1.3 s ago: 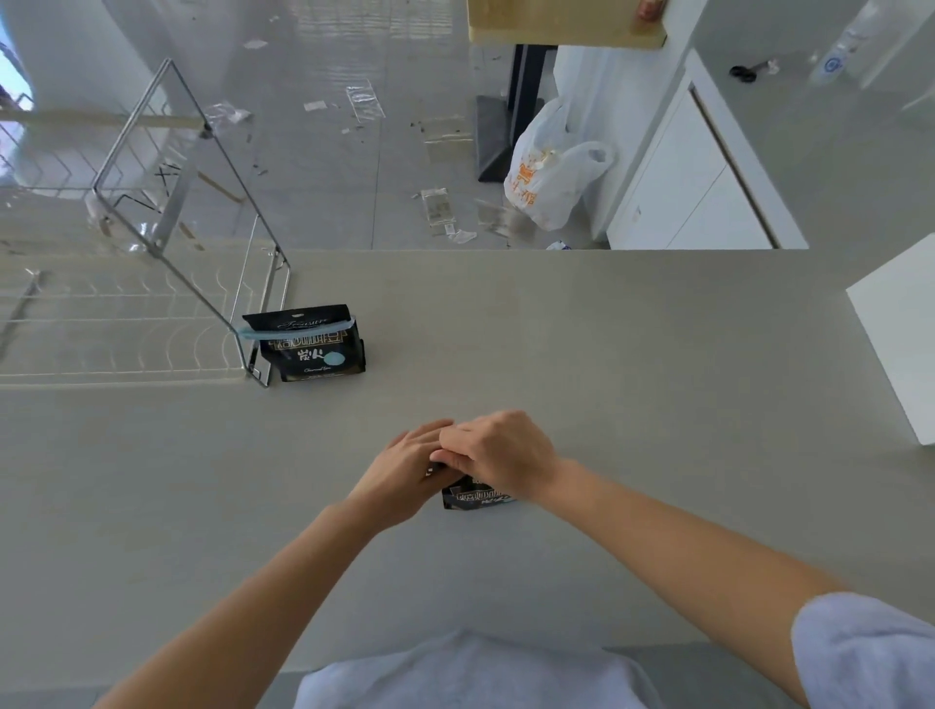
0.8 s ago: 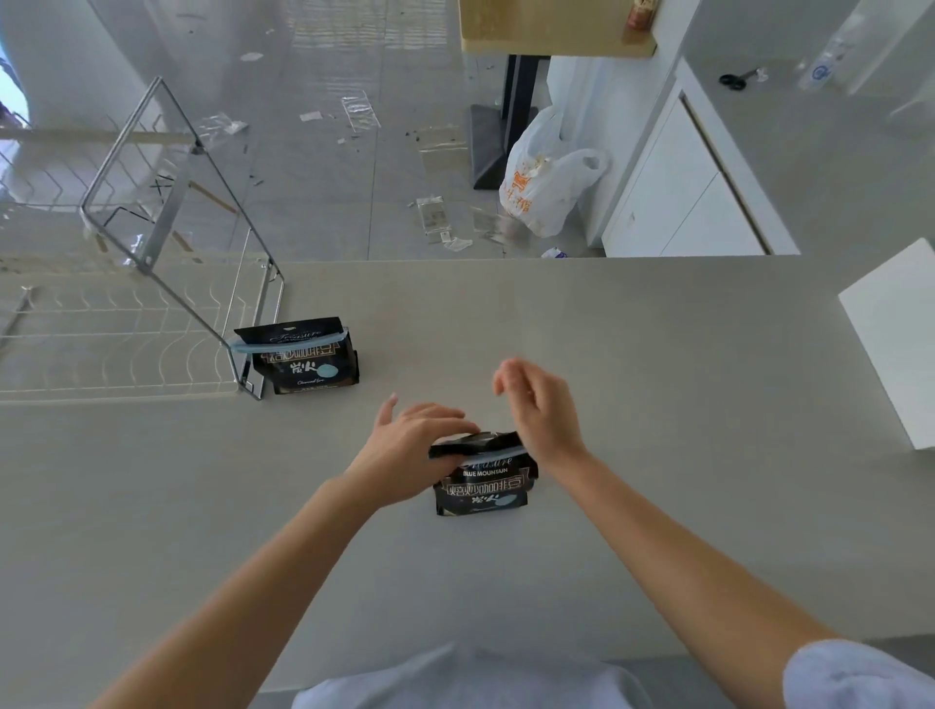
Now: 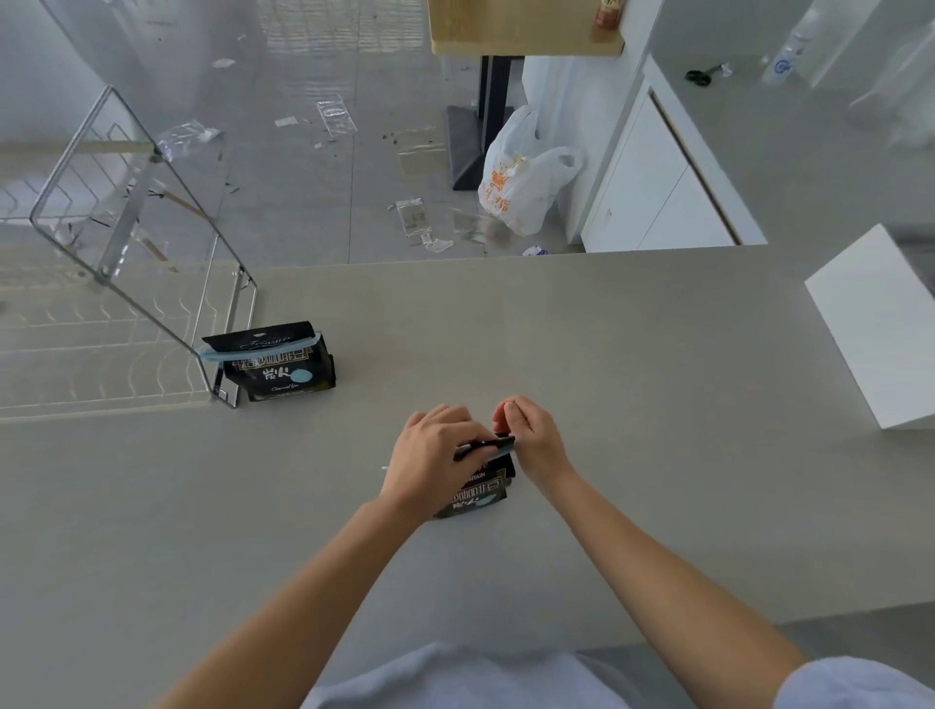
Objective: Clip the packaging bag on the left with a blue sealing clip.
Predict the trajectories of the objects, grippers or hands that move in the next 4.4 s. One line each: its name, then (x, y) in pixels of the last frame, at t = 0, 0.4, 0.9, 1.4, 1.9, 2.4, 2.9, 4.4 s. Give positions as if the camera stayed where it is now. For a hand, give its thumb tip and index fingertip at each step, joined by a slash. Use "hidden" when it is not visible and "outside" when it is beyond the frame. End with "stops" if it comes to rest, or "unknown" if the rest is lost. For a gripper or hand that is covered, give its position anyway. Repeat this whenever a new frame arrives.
black coffee bag: (476, 479) (452, 493) (458, 487) (453, 483) (476, 492) (444, 489) (439, 499) (442, 456)
blue sealing clip: (491, 455) (476, 462) (456, 471) (452, 453) (479, 469) (427, 460) (410, 474) (436, 429)
left hand: (492, 446)/(494, 440) (446, 469)/(450, 450) (441, 455)/(444, 459) (429, 436)/(436, 428) (487, 453)/(488, 455) (433, 469)/(443, 439) (435, 479)/(449, 459) (300, 400)/(292, 373)
right hand: (509, 408)/(497, 424) (430, 458)/(444, 437) (464, 446)/(474, 453) (472, 436)/(480, 431) (493, 461)/(490, 451) (423, 461)/(429, 434) (420, 459)/(435, 467) (445, 435)/(459, 413)

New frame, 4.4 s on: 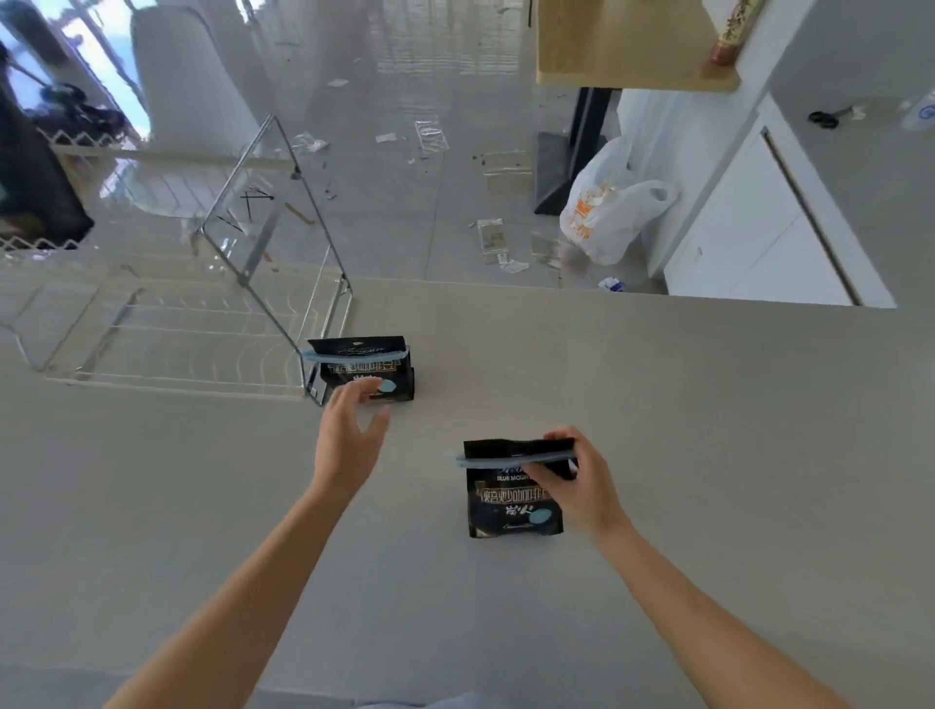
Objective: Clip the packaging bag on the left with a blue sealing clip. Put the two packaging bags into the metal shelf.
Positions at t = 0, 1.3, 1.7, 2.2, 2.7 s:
black coffee bag: (516, 490) (441, 353) (153, 171) (94, 91) (193, 165)
black coffee bag: (365, 368) (329, 350) outside (14, 142) (90, 185)
blue sealing clip: (513, 460) (443, 312) (118, 81) (70, 26) (182, 116)
left hand: (388, 411)/(384, 384) (312, 325)/(301, 309) outside outside (67, 152)/(67, 113)
right hand: (522, 468)/(538, 449) (452, 313)/(463, 296) (125, 75)/(147, 44) (72, 22)/(89, 0) (193, 119)/(196, 95)

